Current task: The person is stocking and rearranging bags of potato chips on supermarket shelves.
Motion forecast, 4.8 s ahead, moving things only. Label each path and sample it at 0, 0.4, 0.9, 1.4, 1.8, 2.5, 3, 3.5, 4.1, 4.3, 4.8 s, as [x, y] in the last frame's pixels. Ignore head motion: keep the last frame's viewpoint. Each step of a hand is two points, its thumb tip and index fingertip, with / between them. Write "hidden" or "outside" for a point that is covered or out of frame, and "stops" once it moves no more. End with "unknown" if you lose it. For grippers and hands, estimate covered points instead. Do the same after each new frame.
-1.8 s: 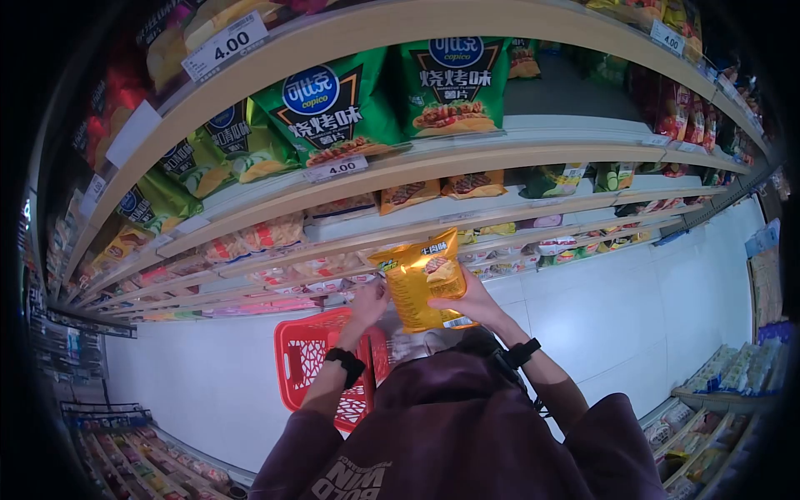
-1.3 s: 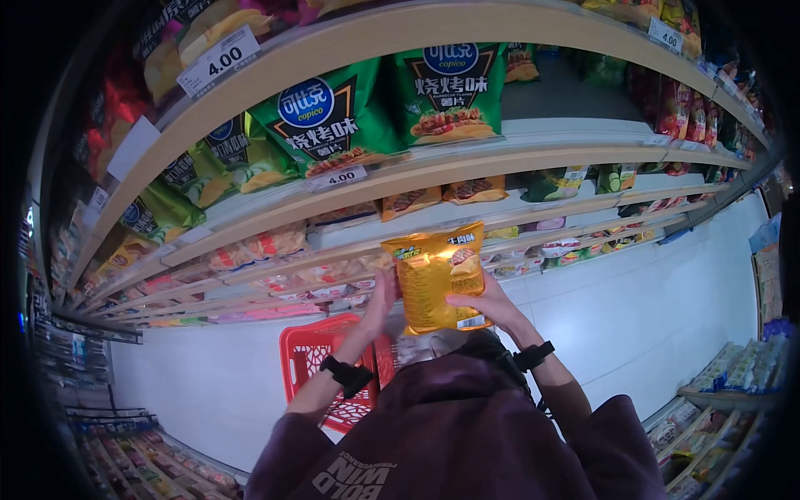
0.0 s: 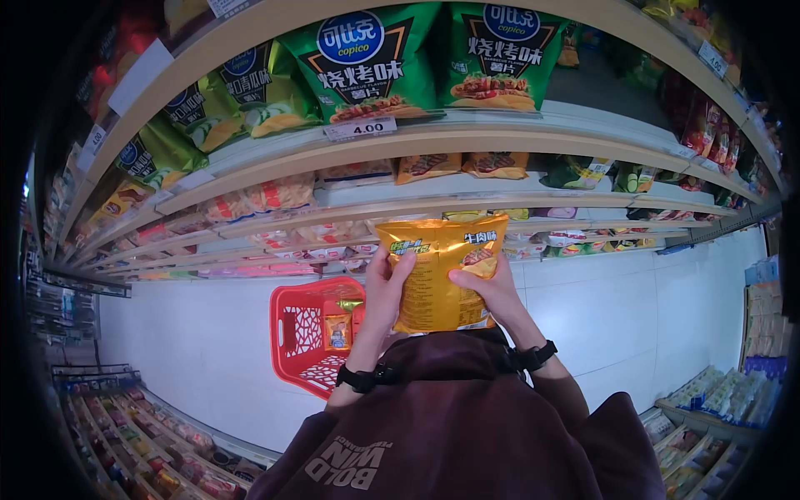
yellow beef-flavor chip bag: [442, 272] [394, 250] [453, 247] [435, 252] [443, 266] [454, 263] [434, 272] [437, 283] [443, 197] [441, 175] [435, 171]
left hand: [413, 254]/[408, 235] [412, 274]/[394, 253] [424, 271]/[411, 250] [425, 286]/[410, 259] [416, 276]/[403, 253] [391, 258]/[428, 269] [382, 273]/[396, 242] [426, 314]/[419, 274] [438, 218]/[424, 185] [438, 200]/[422, 168] [422, 191]/[408, 173]
right hand: [452, 274]/[461, 249] [425, 288]/[447, 236] [467, 264]/[461, 248] [470, 259]/[466, 239] [480, 277]/[462, 245] [461, 290]/[468, 258] [474, 290]/[442, 273] [448, 292]/[451, 257] [446, 219]/[454, 190] [448, 192]/[453, 165] [452, 187]/[456, 165]

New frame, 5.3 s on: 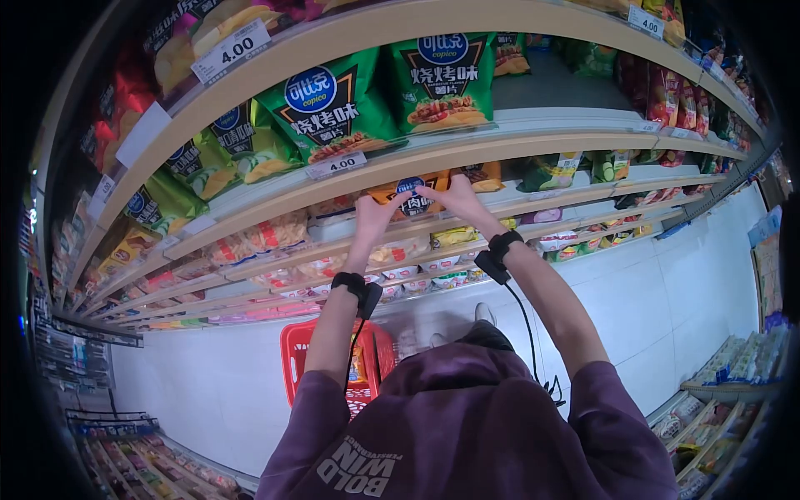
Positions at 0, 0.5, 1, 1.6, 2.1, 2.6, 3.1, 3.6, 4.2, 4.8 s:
yellow beef-flavor chip bag: [482, 176] [482, 176] [482, 176] [471, 177] [466, 180] [466, 180] [463, 180] [470, 173] stops
left hand: [408, 198]/[395, 191] [405, 199]/[385, 201] [388, 189]/[383, 185] [408, 201]/[380, 201] [410, 188]/[395, 195] [409, 188]/[395, 205] [411, 189]/[400, 207] [400, 261]/[384, 245] [378, 333]/[360, 329] [379, 338]/[356, 334]
right hand: [419, 191]/[434, 167] [415, 182]/[422, 165] [432, 177]/[436, 166] [473, 189]/[491, 162] [467, 190]/[474, 160] [469, 185]/[483, 162] [470, 174]/[470, 163] [483, 216]/[482, 212] [521, 311]/[522, 307] [536, 341]/[537, 337]

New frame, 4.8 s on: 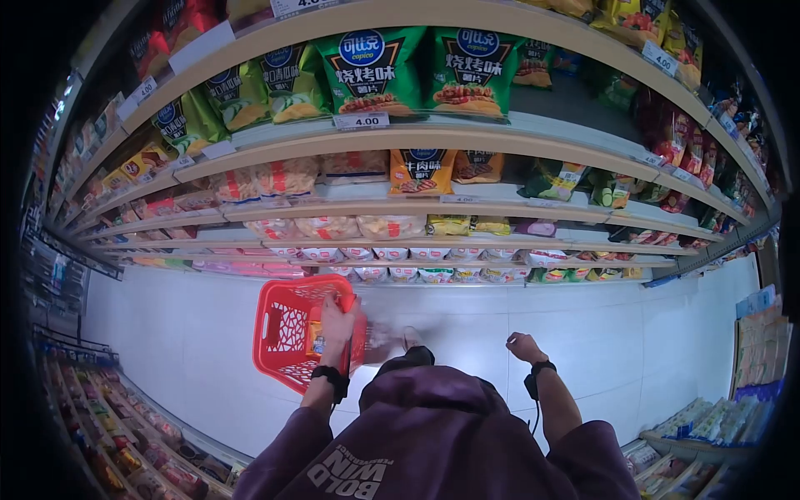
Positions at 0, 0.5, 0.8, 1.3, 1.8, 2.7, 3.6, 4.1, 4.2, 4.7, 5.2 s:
red plastic shopping basket: [309, 331] [313, 340] [315, 338] [333, 347] [346, 343] stops
shiny light green chip bag: [368, 318] [368, 318] [368, 318] [368, 318] [368, 318] [368, 318] [368, 318] [366, 322] [363, 326] [346, 343] [305, 343]
left hand: [358, 301]/[336, 293] [357, 356]/[340, 347] [359, 365]/[344, 356] [400, 377]/[390, 368] [318, 424]/[313, 424] [291, 355]/[292, 355] [301, 399]/[302, 397] [308, 375]/[309, 371] [309, 372]/[310, 368] [314, 370]/[309, 359] [303, 363]/[290, 348]
right hand: [507, 345]/[509, 342] [521, 429]/[523, 428] [522, 433]/[525, 431] [508, 420]/[509, 418] [459, 413]/[463, 407] [339, 369]/[346, 364] [346, 350]/[351, 350] [375, 326]/[381, 324] [375, 333]/[378, 334] [338, 364]/[343, 367] [287, 348]/[293, 357]

